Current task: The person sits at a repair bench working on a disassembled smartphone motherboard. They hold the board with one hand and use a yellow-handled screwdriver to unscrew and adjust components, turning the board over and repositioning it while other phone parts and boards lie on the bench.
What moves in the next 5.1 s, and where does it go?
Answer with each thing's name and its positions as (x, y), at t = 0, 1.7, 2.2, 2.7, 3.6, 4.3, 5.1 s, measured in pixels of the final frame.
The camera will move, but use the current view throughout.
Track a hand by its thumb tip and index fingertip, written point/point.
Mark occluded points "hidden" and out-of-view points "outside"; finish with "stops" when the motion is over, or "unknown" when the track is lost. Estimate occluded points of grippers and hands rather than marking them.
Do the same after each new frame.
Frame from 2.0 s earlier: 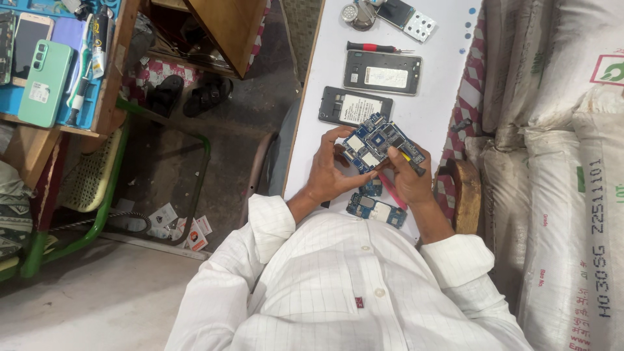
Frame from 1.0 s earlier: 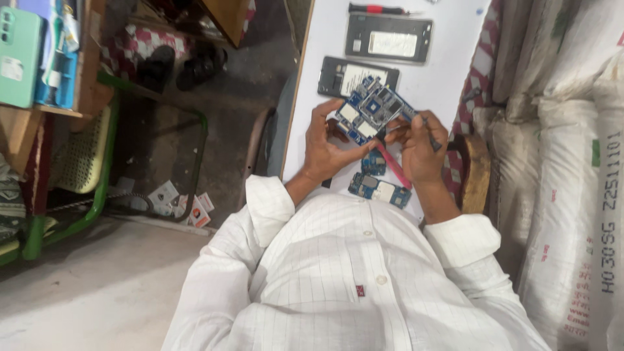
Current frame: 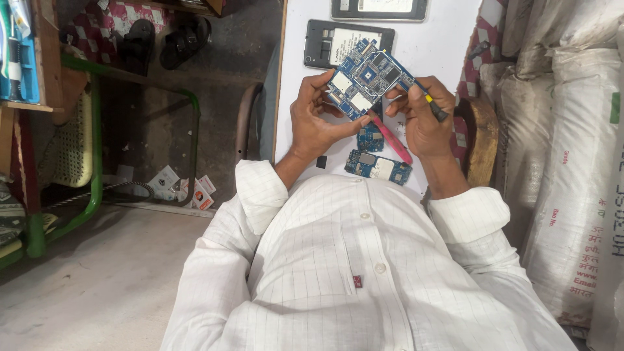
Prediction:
blue L-shaped phone motherboard: (367, 78) (350, 95) (350, 101) (334, 95) (347, 111) (342, 116) (349, 145)
yellow-handled screwdriver: (428, 98) hidden hidden hidden (379, 137) (375, 143) (372, 151)
left hand: (366, 120)/(336, 74) (354, 122)/(326, 73) (334, 104)/(323, 80) (333, 114)/(310, 65) (344, 127)/(333, 95) (335, 120)/(342, 104) (332, 111)/(342, 104)

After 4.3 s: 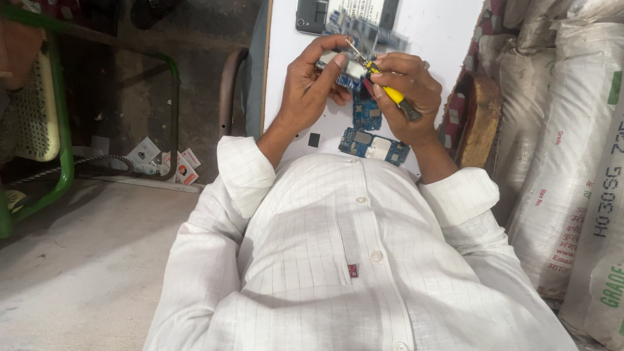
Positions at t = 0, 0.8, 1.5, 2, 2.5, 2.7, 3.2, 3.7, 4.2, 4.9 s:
blue L-shaped phone motherboard: (353, 49) (362, 81) (362, 81) (362, 81) (362, 81) (362, 81) (326, 51) (289, 24) (305, 37) (342, 68)
yellow-handled screwdriver: (386, 87) (383, 96) (387, 97) (389, 98) (409, 88) (449, 65) (438, 66) (373, 93) (437, 41) (402, 106)
pink toothbrush: (369, 88) (369, 88) (369, 88) (369, 88) (369, 88) (369, 88) (369, 88) (363, 77) (423, 30) (426, 62)
left hand: (341, 60)/(349, 41) (339, 47)/(350, 40) (336, 46)/(361, 53) (354, 60)/(372, 55) (343, 49)/(346, 24) (362, 96)/(348, 34) (326, 55)/(324, 39) (279, 33)/(278, 14) (304, 46)/(278, 10) (336, 76)/(317, 34)
right hand: (378, 87)/(374, 81) (369, 95)/(370, 91) (374, 95)/(375, 92) (373, 94)/(379, 91) (395, 84)/(400, 78) (437, 62)/(443, 49) (426, 62)/(428, 52) (364, 94)/(363, 84) (420, 35)/(431, 21) (393, 108)/(394, 85)

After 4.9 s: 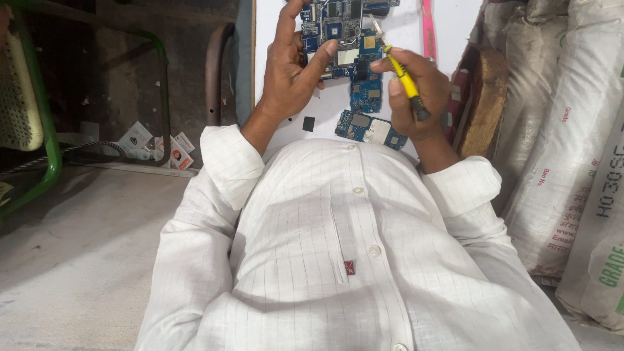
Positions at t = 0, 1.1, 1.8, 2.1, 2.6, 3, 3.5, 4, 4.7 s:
blue L-shaped phone motherboard: (334, 33) (351, 45) (338, 28) (337, 27) (341, 34) (342, 36) (335, 22) (348, 38) (330, 11)
yellow-handled screwdriver: (403, 76) (384, 78) (392, 73) (393, 70) (394, 66) (393, 70) (396, 67) (378, 72) (390, 79)
left hand: (330, 45)/outside (338, 61)/(330, 9) (319, 38)/outside (319, 37)/outside (327, 42)/outside (327, 42)/outside (322, 33)/outside (332, 46)/outside (316, 33)/outside
right hand: (393, 79)/(394, 53) (370, 77)/(369, 59) (378, 72)/(378, 55) (379, 69)/(382, 50) (380, 66)/(385, 47) (379, 68)/(380, 49) (383, 66)/(386, 47) (368, 77)/(370, 50) (375, 74)/(376, 64)

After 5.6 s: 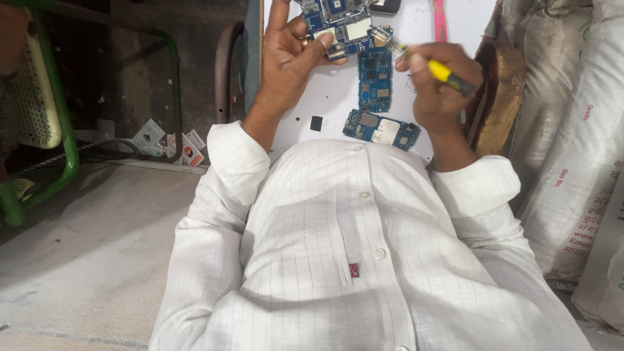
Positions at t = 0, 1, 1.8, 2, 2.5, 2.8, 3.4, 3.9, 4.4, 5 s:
blue L-shaped phone motherboard: (336, 14) (340, 17) (343, 19) (343, 19) (344, 19) (352, 25) (357, 27) (361, 26) (365, 35) (366, 33)
yellow-handled screwdriver: (433, 66) (405, 60) (400, 64) (400, 64) (400, 64) (400, 65) (404, 63) (405, 55) (407, 53) (409, 49)
left hand: (329, 38)/outside (334, 52)/outside (336, 56)/outside (335, 56)/outside (336, 56)/outside (341, 59)/outside (322, 9)/outside (327, 7)/outside (337, 17)/(344, 12) (338, 18)/(343, 17)
right hand: (414, 57)/(411, 51) (386, 61)/(383, 51) (377, 67)/(380, 51) (377, 66)/(380, 52) (376, 66)/(381, 50) (375, 67)/(382, 58) (383, 59)/(386, 56) (386, 54)/(388, 44) (386, 53)/(387, 44) (387, 49)/(385, 42)

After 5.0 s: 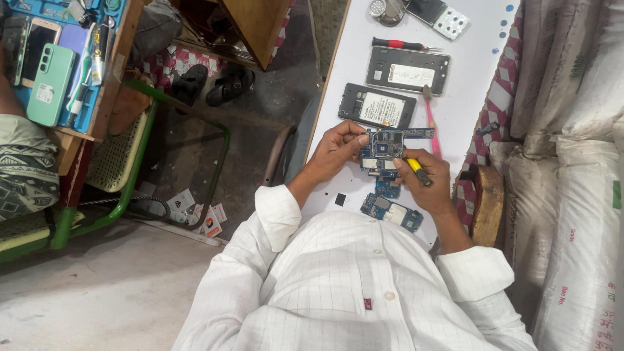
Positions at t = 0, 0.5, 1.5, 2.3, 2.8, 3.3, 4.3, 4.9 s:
blue L-shaped phone motherboard: (383, 149) (383, 150) (398, 136) stops
yellow-handled screwdriver: (413, 164) (414, 164) (425, 158) stops
left hand: (365, 137)/(368, 137) (366, 136)/(369, 138) (372, 149)/(375, 124) (379, 165)/(375, 122) (378, 161)/(376, 124) (378, 159)/(374, 131) stops
right hand: (397, 161)/(396, 157) (396, 162)/(396, 158) (406, 151)/(407, 149) stops

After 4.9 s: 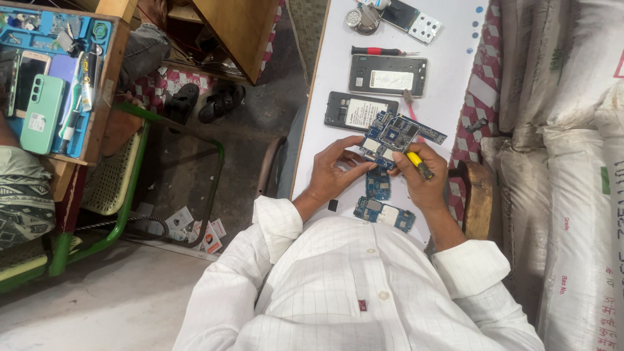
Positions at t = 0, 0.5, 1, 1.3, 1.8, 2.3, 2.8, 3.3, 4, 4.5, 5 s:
left hand: (371, 167)/(363, 138) (373, 170)/(362, 127) (375, 174)/(362, 125) (373, 172)/(362, 128) (372, 170)/(363, 132) stops

